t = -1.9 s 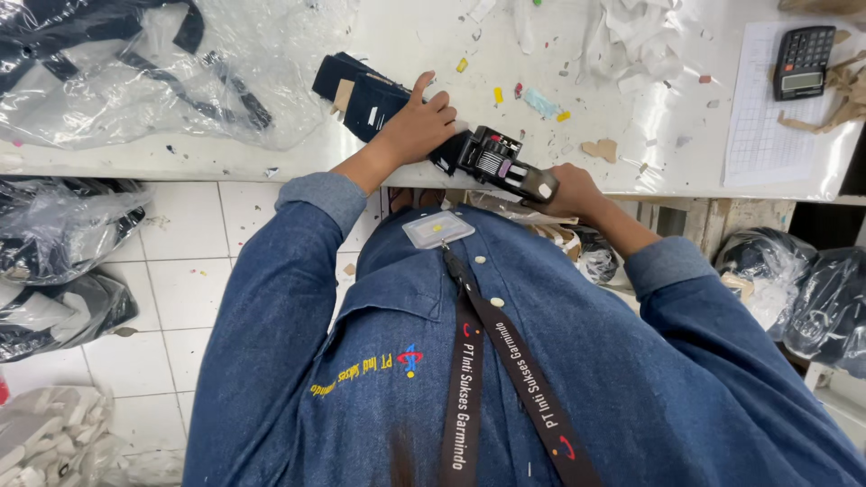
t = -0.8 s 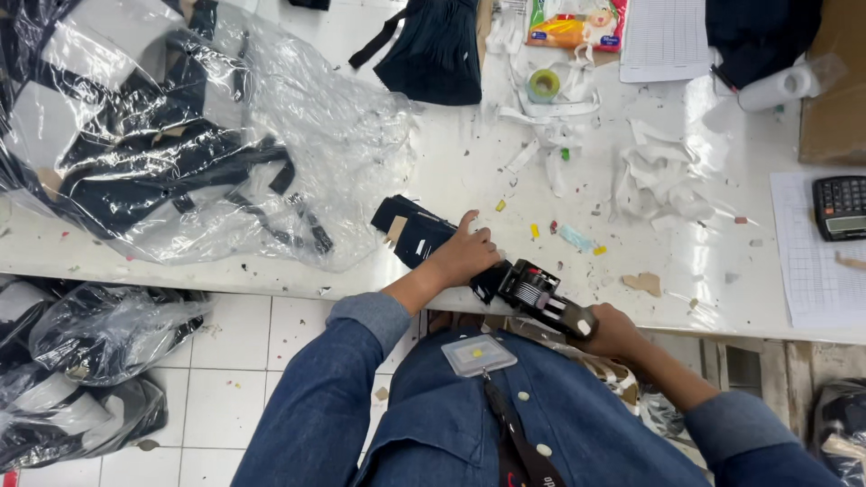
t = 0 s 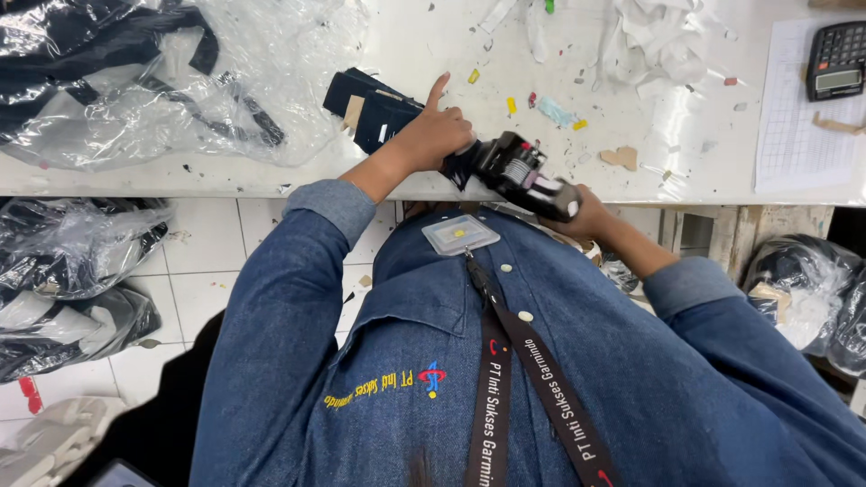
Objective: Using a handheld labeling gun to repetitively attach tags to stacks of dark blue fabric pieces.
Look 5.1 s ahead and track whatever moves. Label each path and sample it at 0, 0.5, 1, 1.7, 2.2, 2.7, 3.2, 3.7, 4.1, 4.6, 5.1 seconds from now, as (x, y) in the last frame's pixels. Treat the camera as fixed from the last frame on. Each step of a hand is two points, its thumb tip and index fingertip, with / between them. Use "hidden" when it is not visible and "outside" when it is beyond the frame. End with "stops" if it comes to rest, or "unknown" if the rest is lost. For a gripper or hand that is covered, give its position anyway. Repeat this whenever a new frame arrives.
black handheld labeling gun: (525, 176) (532, 184) (528, 183) (526, 187) (525, 186) (516, 182) (524, 179) (597, 99) (605, 102) stops
stack of narrow navy fabric strips: (392, 122) (398, 125) (396, 121) (394, 123) (393, 122) (388, 121) (391, 115) (387, 103) (384, 100) (444, 119) (418, 106)
left hand: (440, 149)/(449, 155) (451, 141)/(456, 154) (451, 152)/(464, 152) (454, 143)/(449, 158) (453, 147)/(465, 145) (442, 141)/(442, 159) (434, 156)/(459, 152) (404, 122)/(399, 128) (424, 118)/(395, 84) (432, 119)/(382, 76) (383, 116)/(320, 36)
right hand: (541, 232)/(539, 209) (553, 234)/(561, 227) (552, 228)/(574, 226) (551, 235)/(566, 232) (553, 234)/(559, 223) (534, 230)/(537, 221) (547, 234)/(569, 218) (584, 152)/(630, 121) (438, 123)/(441, 66) (475, 133)/(479, 139) (470, 127)/(489, 101)

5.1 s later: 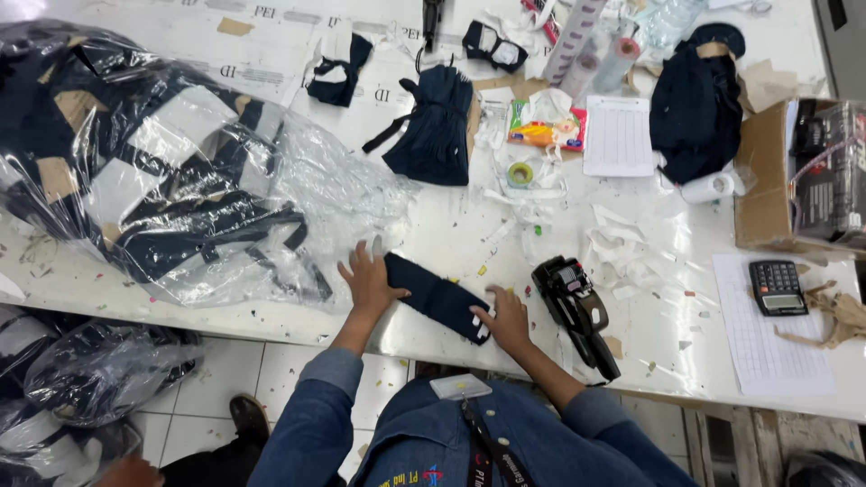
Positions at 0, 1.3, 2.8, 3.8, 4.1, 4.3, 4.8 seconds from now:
black handheld labeling gun: (574, 306) (552, 318) (528, 367) (528, 343) (531, 357) (555, 337) (505, 305)
stack of narrow navy fabric strips: (436, 296) (431, 299) (429, 298) (423, 293) (415, 285) stops
left hand: (410, 300)/(377, 248) (464, 323)/(456, 323) (462, 323)/(456, 326) (462, 319)/(459, 322) (490, 287)/(493, 273) (486, 307)/(497, 255) (498, 339)/(473, 281)
right hand: (473, 314)/(489, 298) (553, 364)/(570, 365) (551, 412)/(553, 395) (531, 385)/(533, 379) (539, 388)/(547, 380) (574, 392)/(566, 371) (561, 306)/(549, 324)

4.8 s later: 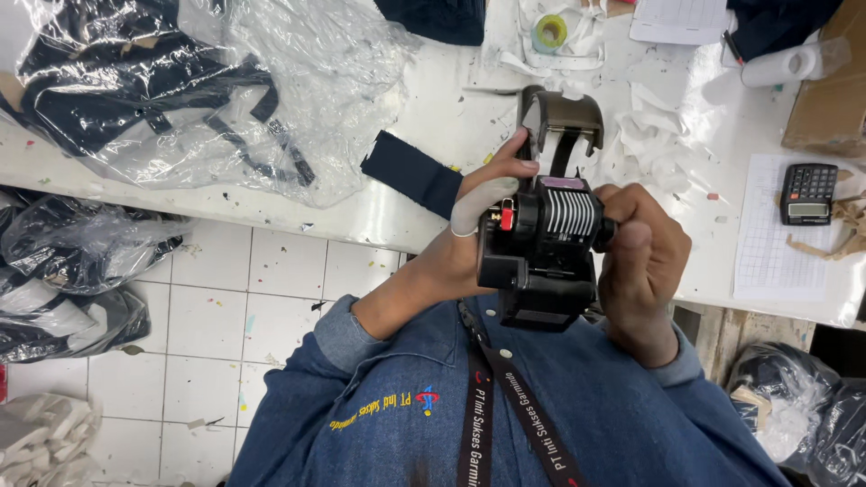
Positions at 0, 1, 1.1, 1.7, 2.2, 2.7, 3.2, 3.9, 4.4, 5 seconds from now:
black handheld labeling gun: (544, 223) (522, 216) (525, 216) (526, 219) (548, 225) (600, 242) (599, 189) (602, 192) stops
stack of narrow navy fabric strips: (417, 176) (417, 176) (417, 176) (417, 176) (417, 176) (417, 176) (422, 161) outside stops
tied bundle of curved navy fabric pieces: (433, 19) (433, 19) (433, 19) (433, 19) (433, 19) (433, 19) (433, 19) outside outside outside
stack of wide navy fabric panels: hidden hidden hidden hidden hidden hidden hidden hidden (192, 84) (362, 136)
large clear plastic bag of fabric bundles: (189, 95) (189, 95) (189, 95) (189, 95) (189, 95) (189, 95) (189, 95) (46, 24) outside (37, 15)
left hand: (533, 274)/(512, 194) (505, 268)/(491, 200) (511, 267)/(489, 199) (538, 284)/(509, 209) (565, 295)/(543, 206) (569, 311)/(605, 204) (446, 195)/(439, 158) (265, 163)/(242, 157) (116, 134)/(129, 130) (203, 162)/(210, 165)
right hand: (637, 239)/(601, 254) (595, 248)/(572, 219) (621, 244)/(571, 239) (599, 244)/(580, 246) (618, 260)/(603, 234) (626, 290)/(641, 236) (592, 225)/(642, 218) outside (199, 83)/(203, 71) (362, 182)/(383, 144)

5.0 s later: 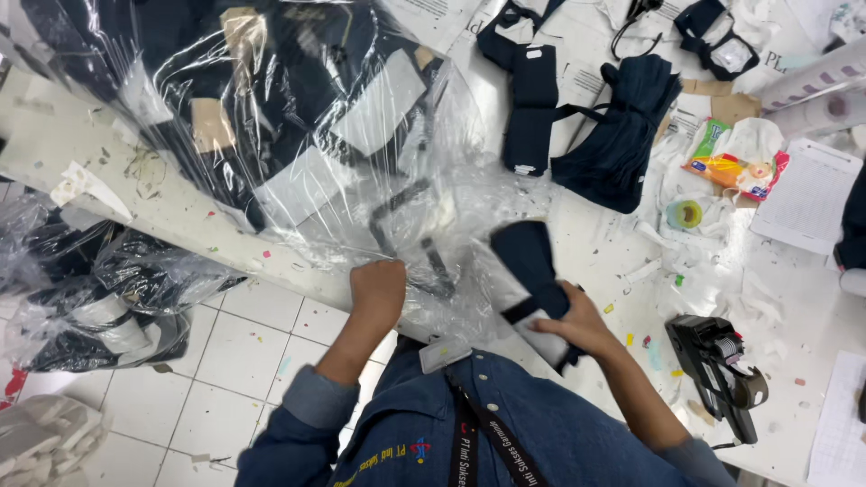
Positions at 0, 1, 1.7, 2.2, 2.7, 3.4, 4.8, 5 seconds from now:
stack of narrow navy fabric strips: (530, 111) (530, 111) (539, 110) (563, 102) (546, 114) (799, 273) (801, 322) (801, 322)
small tied navy and white fabric bundle: (514, 27) (520, 20) (515, 50) (515, 50) (554, 35) (788, 223) (782, 283) (782, 283)
stack of wide navy fabric panels: (534, 291) (608, 296) (608, 295) (625, 268) (625, 268) (625, 268) (601, 318) (601, 313)
large clear plastic bag of fabric bundles: (277, 129) (299, 124) stops
brown paper pattern piece: hidden (652, 210) (682, 202) (764, 143) (764, 143) (764, 143) (653, 318) (645, 315)
navy fabric tie strip: (528, 306) (589, 342) (585, 329) (572, 332) (572, 332) (572, 332) (577, 318) (572, 309)
left hand: (393, 288)/(397, 292) outside (565, 132)/(560, 69) (588, 93)/(583, 29) (561, 70)/(517, 50) (715, 192)/(712, 177) (597, 347)/(586, 316) (588, 343)/(601, 331)
right hand: (527, 334)/(543, 296) (581, 333)/(620, 336) (581, 325)/(622, 328) (633, 262)/(691, 258) (557, 82)/(568, 91) (760, 268)/(805, 292) (611, 353)/(611, 350) (588, 344)/(595, 344)

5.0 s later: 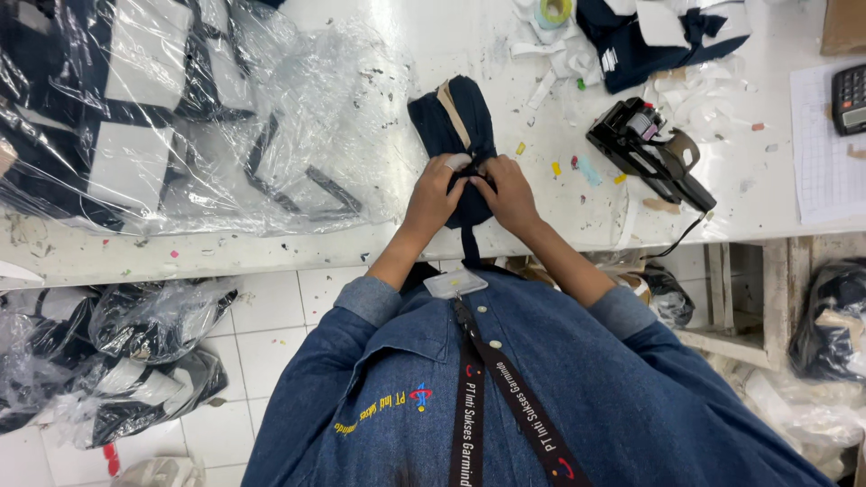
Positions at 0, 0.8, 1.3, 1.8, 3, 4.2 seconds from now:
black handheld labeling gun: (649, 152) (649, 152) (649, 152) (649, 152) (649, 152) (607, 188)
stack of wide navy fabric panels: (455, 146) (451, 178) (469, 165) (481, 162) (496, 163) (496, 163)
brown paper pattern piece: (453, 115) (418, 151) (442, 152) (448, 163) hidden hidden
navy fabric tie strip: (471, 169) (461, 173) (399, 188) (401, 119) stops
left hand: (466, 185)/(469, 166) (436, 207)/(433, 195) (333, 209)/(323, 211) (453, 175)/(432, 178) (641, 263)/(622, 227) (509, 183)/(494, 191)
right hand: (472, 187)/(482, 184) (514, 168)/(524, 174) (556, 171)/(581, 164) (519, 168)/(544, 148) (635, 232)/(630, 224) (616, 241)/(617, 232)

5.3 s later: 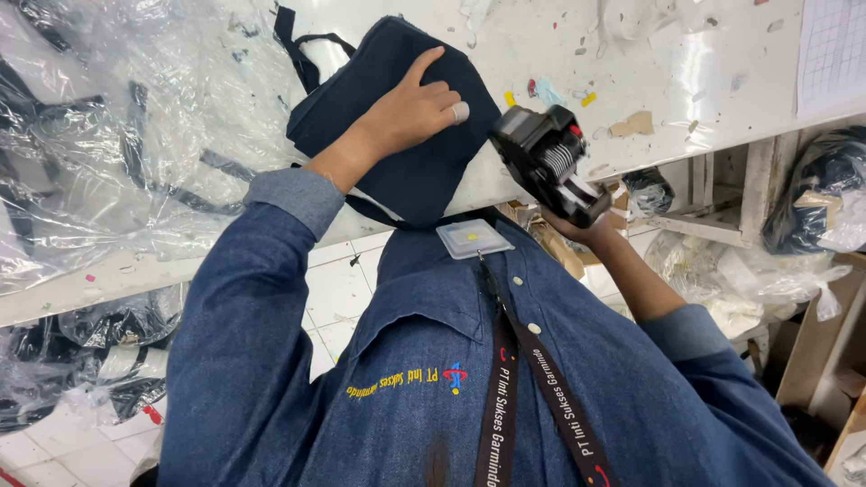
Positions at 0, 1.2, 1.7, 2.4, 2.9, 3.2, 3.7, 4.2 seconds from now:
black handheld labeling gun: (549, 162) (530, 150) (536, 156) (527, 143) (521, 131) (515, 159) (548, 137) (529, 144)
stack of wide navy fabric panels: (395, 124) (369, 106) (372, 111) (365, 114) (365, 113) (366, 138) (382, 110) (374, 109)
left hand: (443, 101)/(442, 120) (437, 91)/(437, 104) (430, 95)/(435, 106) (427, 94)/(434, 94) (430, 97)/(447, 91) (440, 101)/(443, 111) (437, 88)/(443, 98) (433, 96)/(442, 100)
right hand: (570, 198)/(557, 192) (544, 209)/(559, 200) (550, 208)/(565, 199) (536, 202)/(557, 196) (539, 200)/(563, 202) (542, 213)/(557, 202) (551, 200)/(565, 181) (551, 204)/(566, 199)

